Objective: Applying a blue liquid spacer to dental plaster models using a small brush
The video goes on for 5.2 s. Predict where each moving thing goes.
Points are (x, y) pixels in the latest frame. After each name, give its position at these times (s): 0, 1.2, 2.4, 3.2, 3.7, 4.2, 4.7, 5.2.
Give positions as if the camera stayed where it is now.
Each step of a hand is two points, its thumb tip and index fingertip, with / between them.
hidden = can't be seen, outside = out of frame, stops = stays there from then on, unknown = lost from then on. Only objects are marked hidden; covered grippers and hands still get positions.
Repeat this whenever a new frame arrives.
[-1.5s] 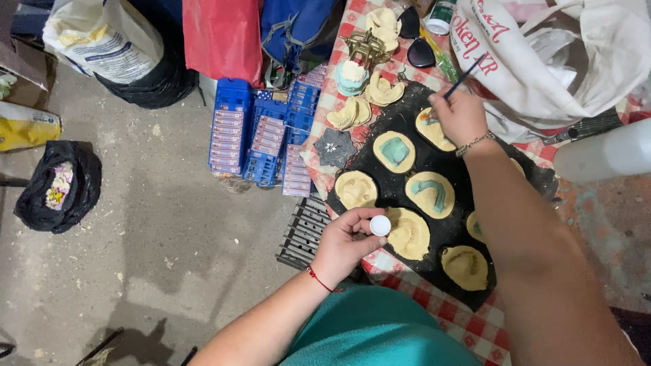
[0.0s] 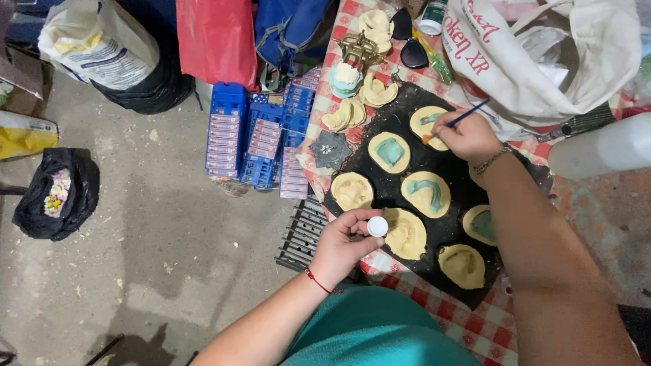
small blue-handled paintbrush: (457, 120) (465, 122) (486, 130) (460, 98) (461, 103) (465, 104) (447, 98) (444, 100)
right hand: (436, 130)/(434, 130) (444, 129)/(446, 129) (463, 125)/(461, 130) (443, 102)/(444, 103) (442, 105)/(440, 107) (446, 104)/(439, 106) (434, 100)/(434, 101) (431, 102)/(433, 102)

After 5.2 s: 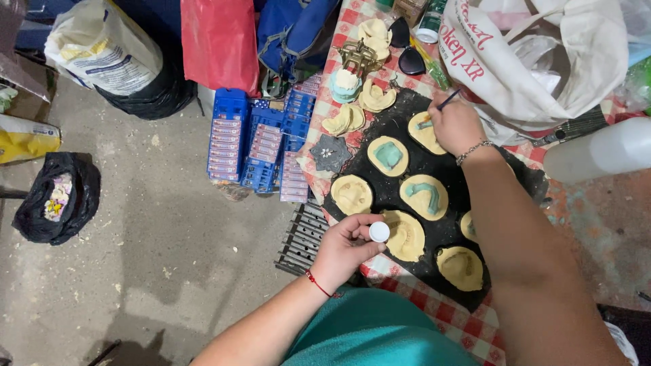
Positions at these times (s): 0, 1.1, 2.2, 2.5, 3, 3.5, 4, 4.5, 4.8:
small blue-handled paintbrush: (442, 106) (475, 150) (432, 314) (474, 303) (570, 183) (527, 159) (531, 159) stops
small white bottle cap: (379, 232) (385, 240) (376, 249) (399, 257) (434, 269) (445, 283) (438, 284) stops
left hand: (387, 248)/(381, 219) (392, 256)/(386, 227) (378, 263)/(382, 236) (402, 270)/(405, 245) (437, 283)/(439, 261) (445, 295)/(449, 272) (442, 296)/(442, 273) stops
right hand: (429, 108)/(431, 108) (456, 140)/(456, 136) (394, 284)/(389, 275) (432, 277)/(422, 274) (533, 182)/(522, 188) (498, 166)/(495, 172) (506, 171)/(508, 185) (513, 158)/(513, 173) (508, 161)/(507, 167)

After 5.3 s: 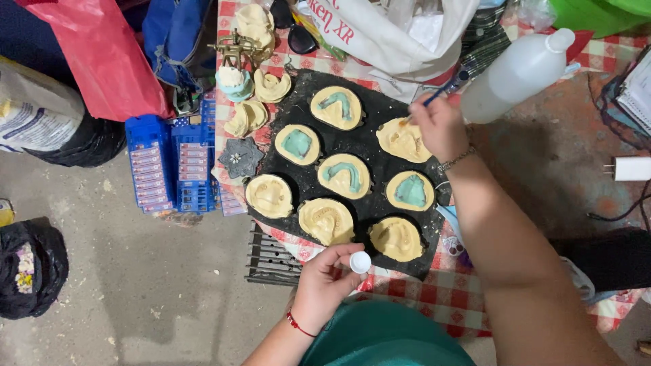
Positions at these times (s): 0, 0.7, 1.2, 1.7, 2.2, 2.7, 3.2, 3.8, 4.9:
small blue-handled paintbrush: (432, 99) (436, 86) (423, 222) (423, 259) (430, 108) (424, 111) (429, 116) (425, 100) (423, 115)
small white bottle cap: (360, 262) (357, 261) (350, 229) (357, 233) (356, 243) (361, 246) (363, 251) stops
left hand: (366, 274)/(362, 250) (363, 274)/(358, 249) (359, 242)/(349, 213) (362, 244)/(355, 216) (365, 255)/(355, 229) (370, 260)/(361, 236) (372, 264)/(363, 239) (371, 267)/(362, 240) (368, 269)/(360, 242)
right hand: (413, 105)/(412, 108) (414, 95)/(414, 100) (389, 222)/(380, 223) (369, 253)/(365, 253) (402, 119)/(403, 124) (396, 120)/(394, 127) (405, 116)/(403, 123) (403, 104)/(401, 110) (396, 126)/(399, 132)

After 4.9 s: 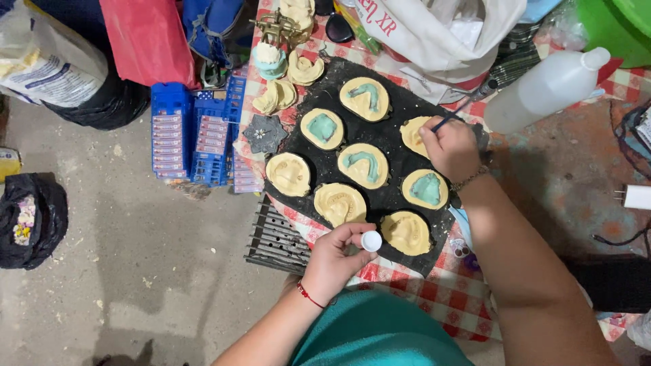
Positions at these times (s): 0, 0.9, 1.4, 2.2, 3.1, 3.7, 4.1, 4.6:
small blue-handled paintbrush: (449, 117) (438, 254) (472, 201) (425, 104) (477, 119) (482, 110) (488, 106) (484, 101)
small white bottle cap: (371, 241) (368, 229) (362, 227) (362, 233) (363, 233) (365, 238) stops
left hand: (378, 255)/(373, 228) (374, 242)/(369, 214) (366, 241)/(361, 214) (371, 247)/(364, 220) (369, 247)/(362, 221) (375, 253)/(367, 226) (370, 254)/(364, 225) (369, 255)/(365, 229)
right hand: (420, 124)/(423, 131) (388, 238)/(376, 233) (405, 213)/(405, 207) (419, 119)/(426, 121) (452, 122)/(453, 126) (451, 117)/(451, 121) (466, 109)/(467, 110) (459, 105)/(459, 110)

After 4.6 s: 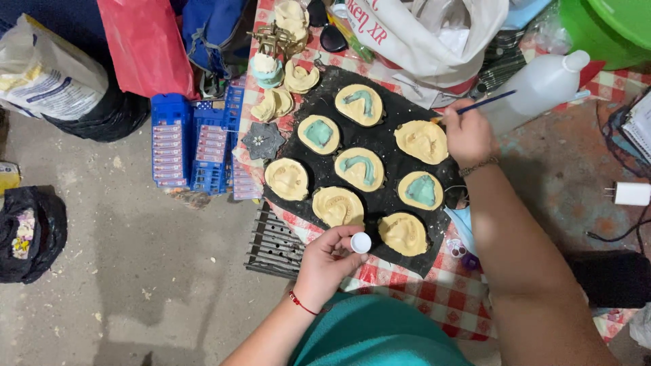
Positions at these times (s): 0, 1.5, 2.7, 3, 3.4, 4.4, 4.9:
small blue-handled paintbrush: (473, 106) (435, 292) (474, 149) (464, 147) (468, 154) (461, 135) (477, 122)
right hand: (450, 110)/(450, 115) (390, 269)/(382, 264) (451, 148)/(452, 154) (444, 146)/(448, 156) (450, 151)/(450, 159) (442, 148)/(443, 153) (447, 135)/(445, 143)

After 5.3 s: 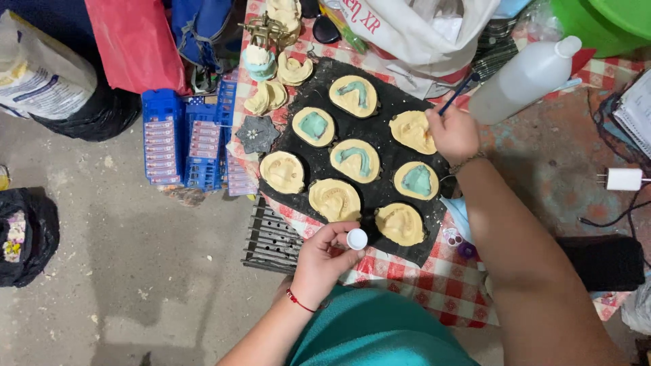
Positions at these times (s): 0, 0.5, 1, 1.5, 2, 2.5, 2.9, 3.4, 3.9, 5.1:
small blue-handled paintbrush: (452, 100) (458, 112) (454, 112) (442, 99) (439, 98) (434, 103) (449, 94) (465, 88) (486, 93) (470, 209)
right hand: (432, 111)/(436, 116) (433, 116)/(432, 124) (437, 119)/(441, 124) (432, 111)/(436, 112) (425, 107)/(430, 108) (423, 113)/(426, 113) (433, 99)/(436, 101) (438, 92)/(436, 94) (459, 94)/(458, 102) (419, 196)/(409, 201)

